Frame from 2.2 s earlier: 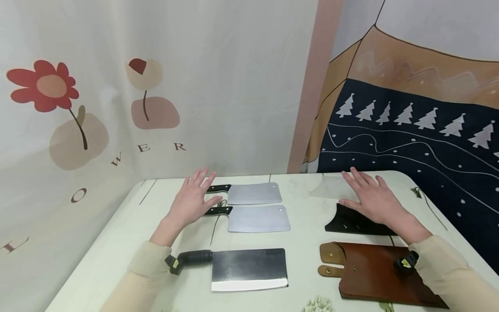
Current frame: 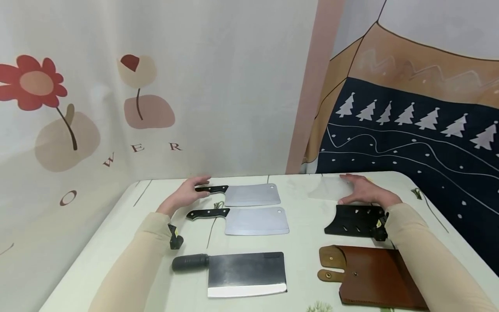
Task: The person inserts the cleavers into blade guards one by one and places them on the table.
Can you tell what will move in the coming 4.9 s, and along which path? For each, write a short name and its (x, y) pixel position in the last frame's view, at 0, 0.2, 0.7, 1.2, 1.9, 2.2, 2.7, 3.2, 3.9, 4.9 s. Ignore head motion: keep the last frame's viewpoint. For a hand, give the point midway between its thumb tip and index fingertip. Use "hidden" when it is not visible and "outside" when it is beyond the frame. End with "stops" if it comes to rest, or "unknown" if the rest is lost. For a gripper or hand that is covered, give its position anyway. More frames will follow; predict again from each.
silver cleaver with riveted black handle: (242, 194) (242, 194) (242, 194) (243, 194) (241, 191) (242, 186) (246, 187) (253, 184) (258, 184) (256, 187)
translucent plastic blade guard: (336, 187) (336, 187) (336, 187) (336, 187) (338, 187) (337, 187) (334, 191) (328, 197) (321, 199) (319, 195)
left hand: (203, 186) (203, 187) (206, 190) (207, 190) (204, 190) (205, 187) (206, 188) (212, 186) (217, 184) (213, 189)
right hand: (333, 190) (333, 190) (334, 191) (334, 192) (335, 188) (335, 189) (330, 192) (322, 198) (316, 198) (315, 194)

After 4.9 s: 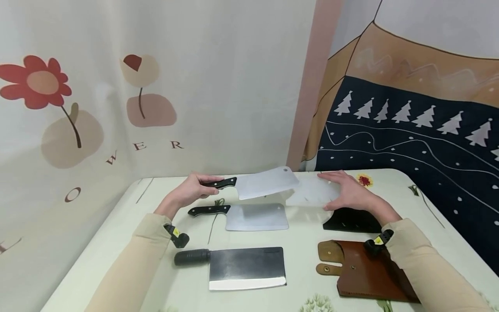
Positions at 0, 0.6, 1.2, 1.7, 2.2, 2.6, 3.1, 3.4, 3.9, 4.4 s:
silver cleaver with riveted black handle: (256, 184) (258, 195) (260, 201) (269, 197) (270, 200) (271, 200) (282, 200) (282, 199) (284, 198) (290, 194)
translucent plastic blade guard: (317, 191) (321, 195) (319, 201) (317, 198) (317, 199) (316, 199) (304, 202) (303, 200) (305, 200) (302, 197)
left hand: (213, 186) (217, 193) (221, 195) (229, 191) (230, 194) (230, 194) (241, 195) (242, 194) (246, 192) (252, 191)
right hand: (314, 191) (318, 194) (316, 200) (315, 196) (315, 197) (314, 197) (301, 200) (302, 198) (303, 197) (300, 194)

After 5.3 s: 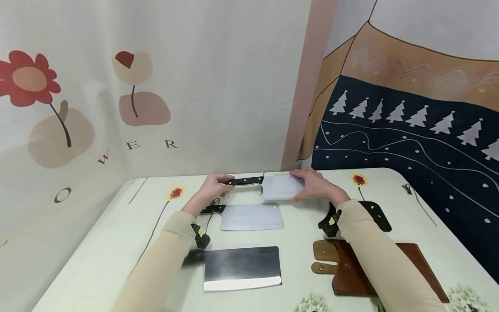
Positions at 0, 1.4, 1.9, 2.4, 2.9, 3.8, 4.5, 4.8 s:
silver cleaver with riveted black handle: (242, 217) (242, 217) (242, 217) (242, 217) (242, 217) (243, 219) (245, 211) (249, 201)
black slotted blade guard: (365, 214) (365, 214) (365, 214) (365, 214) (353, 219) (354, 218) (342, 219) (333, 220)
left hand: (228, 182) (211, 183) (199, 196) (198, 204) (199, 209) (197, 215) (200, 208) (203, 201)
right hand: (286, 186) (312, 196) (339, 212) (345, 218) (343, 218) (343, 215) (331, 211) (322, 210)

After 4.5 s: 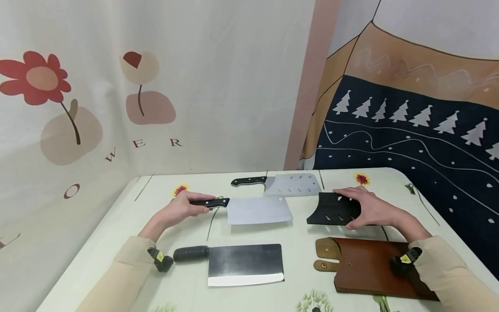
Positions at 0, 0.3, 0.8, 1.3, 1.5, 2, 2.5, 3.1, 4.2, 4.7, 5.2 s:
silver cleaver with riveted black handle: (249, 209) (252, 199) (254, 195) (253, 195) (253, 195) (256, 191) (257, 192) (261, 202) (259, 215) (265, 208) (266, 211)
black slotted blade guard: (343, 211) (335, 210) (326, 212) (324, 212) (323, 211) (323, 207) (322, 205) (325, 203) (324, 212) stops
left hand: (205, 206) (207, 199) (209, 197) (209, 198) (209, 198) (211, 197) (214, 199) (217, 204) (215, 210) (222, 204) (224, 207)
right hand: (333, 210) (325, 209) (316, 211) (315, 211) (315, 211) (314, 207) (314, 204) (319, 202) (318, 210) stops

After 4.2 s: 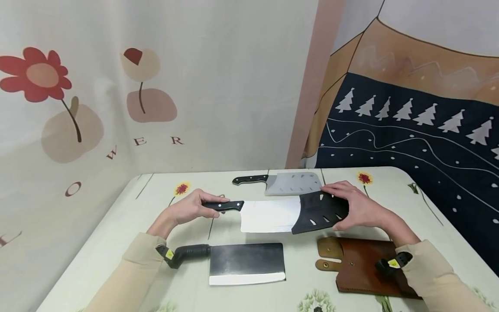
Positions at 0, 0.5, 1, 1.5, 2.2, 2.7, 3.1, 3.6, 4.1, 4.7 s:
silver cleaver with riveted black handle: (261, 214) (267, 207) (268, 210) (267, 215) (271, 210) (273, 211) (271, 214) (273, 213) (280, 210) (284, 210)
black slotted blade guard: (327, 211) (327, 205) (327, 208) (326, 213) (325, 209) (323, 210) (318, 216) (320, 213) (313, 212) (309, 213)
left hand: (217, 209) (224, 203) (225, 206) (223, 212) (228, 206) (231, 207) (229, 211) (230, 209) (243, 208) (250, 210)
right hand: (320, 209) (322, 203) (321, 206) (321, 211) (320, 207) (318, 208) (313, 214) (315, 211) (308, 209) (306, 211)

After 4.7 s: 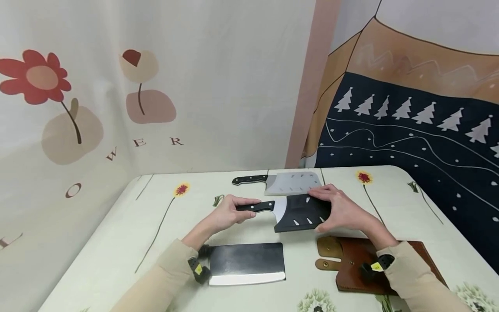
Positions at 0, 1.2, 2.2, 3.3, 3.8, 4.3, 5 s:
left hand: (250, 210) (240, 210) (231, 207) (207, 219) (193, 240) (195, 254) (198, 256)
right hand: (306, 211) (302, 211) (298, 213) (328, 228) (351, 248) (358, 264) (356, 268)

